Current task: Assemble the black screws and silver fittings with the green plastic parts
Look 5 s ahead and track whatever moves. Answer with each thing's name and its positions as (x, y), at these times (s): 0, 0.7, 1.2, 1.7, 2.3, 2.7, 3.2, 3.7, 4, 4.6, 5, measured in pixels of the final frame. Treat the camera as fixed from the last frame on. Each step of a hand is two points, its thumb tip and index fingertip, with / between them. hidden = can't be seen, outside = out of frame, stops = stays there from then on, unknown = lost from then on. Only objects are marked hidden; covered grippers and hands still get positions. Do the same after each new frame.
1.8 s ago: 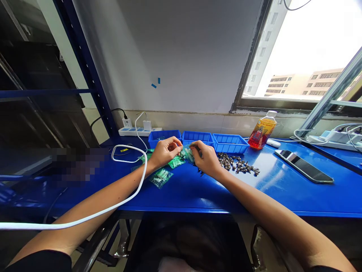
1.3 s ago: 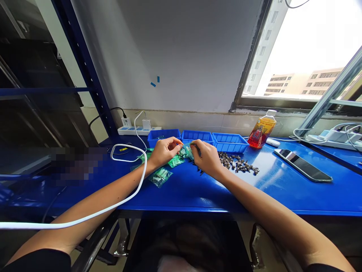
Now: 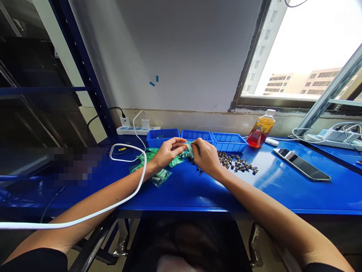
left hand: (189, 148)/(186, 143) (189, 147)/(185, 145) (188, 146)/(184, 146) (186, 148)/(184, 150) (191, 149)/(184, 151) (191, 150)/(187, 152) (190, 153)/(190, 156) (190, 155)/(189, 158) (191, 157)/(187, 158) (191, 148)/(192, 143) (188, 144)/(191, 141)
right hand: (193, 144)/(191, 148) (194, 143)/(192, 146) (192, 146)/(192, 150) (191, 150)/(190, 153) (191, 151)/(185, 148) (191, 152)/(188, 150) (190, 152)/(189, 154) (190, 155)/(189, 156) (190, 155)/(189, 156) (190, 151)/(185, 139) (190, 150)/(184, 140)

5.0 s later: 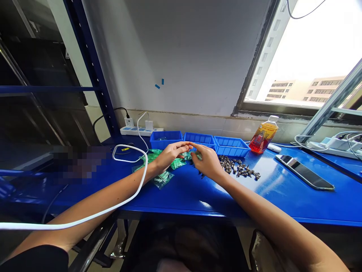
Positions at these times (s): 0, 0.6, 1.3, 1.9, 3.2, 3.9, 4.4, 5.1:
small clear bag of green plastic parts: (192, 153) (193, 154) (193, 153) (194, 157) (192, 146) (162, 132) (162, 135) (162, 139)
left hand: (192, 146)/(194, 144) (192, 153)/(193, 144) (189, 149)/(192, 144) (188, 153)/(189, 148) (193, 153)/(190, 157) (166, 131)/(164, 135) (168, 148)/(170, 148) (185, 148)/(185, 149)
right hand: (192, 153)/(187, 143) (192, 155)/(187, 143) (192, 154)/(185, 143) (191, 155)/(185, 147) (193, 148)/(194, 159) (192, 151)/(186, 144) (195, 151)/(191, 146) (193, 152)/(190, 152)

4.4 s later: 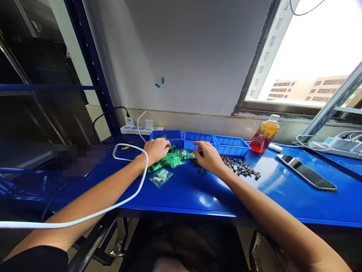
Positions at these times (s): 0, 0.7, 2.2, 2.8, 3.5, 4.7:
small clear bag of green plastic parts: hidden (187, 151) (190, 157) (194, 153) (195, 150) (190, 151)
left hand: (167, 147)/(170, 148) (184, 147)/(185, 149) (183, 160)/(187, 158) (190, 158)/(192, 153) (195, 153)/(192, 154) (189, 154)/(185, 153)
right hand: (194, 151)/(191, 145) (192, 151)/(190, 152) (191, 151)/(190, 155) (195, 143)/(197, 149) (196, 139)/(198, 145) (194, 149)/(191, 149)

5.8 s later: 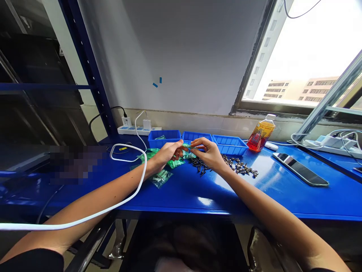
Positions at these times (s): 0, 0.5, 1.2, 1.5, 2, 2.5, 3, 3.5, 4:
small clear bag of green plastic parts: (187, 149) (191, 143) (185, 138) (191, 146) (192, 147) (187, 144) (164, 133) (163, 136) (162, 138)
left hand: (186, 141)/(186, 153) (187, 155)/(188, 156) (181, 142)/(182, 142) (188, 155)/(189, 149) (188, 151)/(185, 146) (180, 142)/(179, 141) (156, 133)/(157, 132) (165, 138)/(170, 136) (180, 153)/(183, 154)
right hand: (190, 149)/(191, 148) (191, 145)/(191, 151) (190, 145)/(186, 148) (190, 142)/(190, 153) (188, 150)/(191, 150) (192, 145)/(204, 150) (187, 151)/(195, 155) (190, 158)/(191, 154) (189, 155)/(188, 154)

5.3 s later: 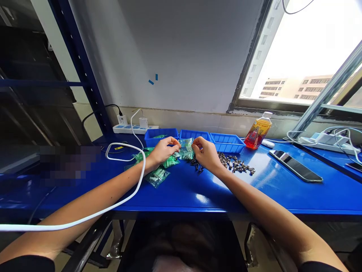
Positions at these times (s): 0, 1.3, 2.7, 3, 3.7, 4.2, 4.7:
small clear bag of green plastic parts: (186, 149) (186, 147) (187, 151) (186, 152) (186, 159) (185, 160) (185, 156)
right hand: (193, 146)/(193, 147) (190, 145)/(191, 147) (192, 146)/(192, 149) (190, 147)/(191, 149) (186, 150)/(187, 153) (185, 151)/(186, 154) (188, 152)/(183, 152)

